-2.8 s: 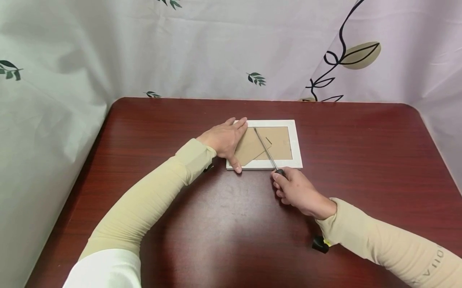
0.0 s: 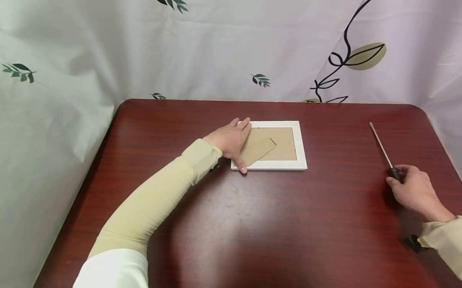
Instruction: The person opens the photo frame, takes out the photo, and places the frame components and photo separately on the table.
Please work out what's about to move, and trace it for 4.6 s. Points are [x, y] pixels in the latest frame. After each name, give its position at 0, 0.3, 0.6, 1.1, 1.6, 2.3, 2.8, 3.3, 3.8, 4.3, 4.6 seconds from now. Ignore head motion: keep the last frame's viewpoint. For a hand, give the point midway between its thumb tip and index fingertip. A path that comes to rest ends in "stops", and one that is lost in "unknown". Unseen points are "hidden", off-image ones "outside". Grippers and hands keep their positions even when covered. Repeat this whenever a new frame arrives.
left hand: [247, 147] [246, 147] [239, 145] [236, 140] [238, 142] [239, 154] [241, 159] [242, 164] [248, 165] [252, 170] [252, 170]
right hand: [396, 173] [395, 173] [386, 163] [305, 163] [297, 160] [301, 143] [300, 133] [294, 127] [289, 124] [287, 124] [286, 118]

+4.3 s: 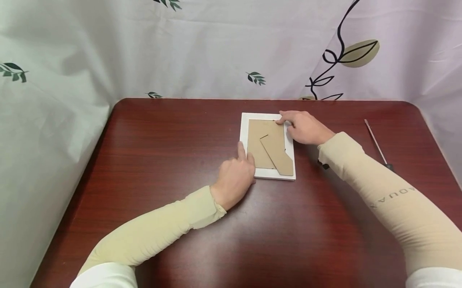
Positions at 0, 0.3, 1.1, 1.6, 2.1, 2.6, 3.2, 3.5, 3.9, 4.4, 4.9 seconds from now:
white picture frame: [266, 145] [266, 145] [268, 145] [270, 141] [275, 142] [275, 160] [274, 165] [274, 165] [271, 158] [262, 140] [260, 138]
brown cardboard backing with stand: [267, 145] [267, 145] [268, 144] [270, 139] [267, 135] hidden hidden hidden hidden hidden hidden
photo print of a potted plant: hidden hidden hidden hidden hidden [277, 159] [275, 164] [275, 164] [272, 157] [263, 139] [260, 138]
left hand: [248, 168] [248, 168] [240, 176] [247, 171] [249, 174] [254, 182] [256, 167] [250, 168] [244, 164] [235, 149] [239, 153]
right hand: [283, 122] [281, 116] [285, 113] [289, 108] [299, 98] [277, 107] [269, 113] [266, 112] [274, 104] [284, 114] [275, 129]

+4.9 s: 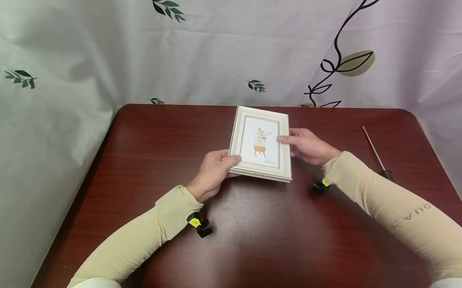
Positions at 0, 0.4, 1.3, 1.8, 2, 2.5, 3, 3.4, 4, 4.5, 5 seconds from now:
white picture frame: [261, 143] [263, 146] [264, 148] [264, 148] [265, 149] [264, 149] [263, 148] [263, 147] [241, 144] [204, 137] [182, 139]
left hand: [240, 158] [243, 159] [245, 145] [244, 147] [243, 150] [241, 151] [242, 152] [241, 145] [213, 133] [179, 131] [158, 136]
right hand: [274, 135] [275, 137] [276, 138] [276, 144] [277, 147] [278, 149] [278, 147] [277, 146] [262, 137] [268, 143] [278, 149]

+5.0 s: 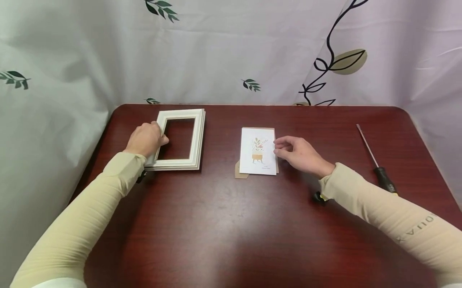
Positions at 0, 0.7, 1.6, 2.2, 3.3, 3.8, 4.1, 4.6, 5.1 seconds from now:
white picture frame: [177, 139] [169, 143] stops
photo print of a potted plant: [258, 150] [258, 150] [258, 150] [258, 150] [271, 150] stops
clear plastic sheet: hidden hidden [260, 150] [261, 150] [276, 150] [288, 150] [294, 150] [307, 150] [325, 147]
left hand: [153, 136] [145, 139] [165, 122] [248, 149] [253, 158] stops
right hand: [273, 148] [279, 145] [259, 151] [258, 156] [278, 155] [288, 155] [294, 155] [309, 156] [326, 153]

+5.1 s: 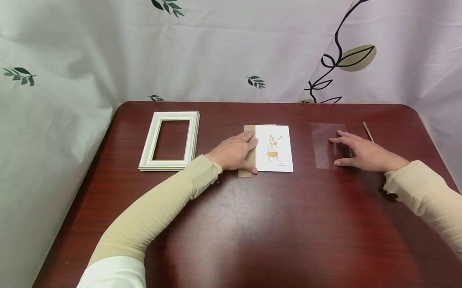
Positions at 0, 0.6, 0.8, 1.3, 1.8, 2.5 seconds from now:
right hand: [332, 152] [335, 151] [323, 145] [268, 149] [269, 150] unknown

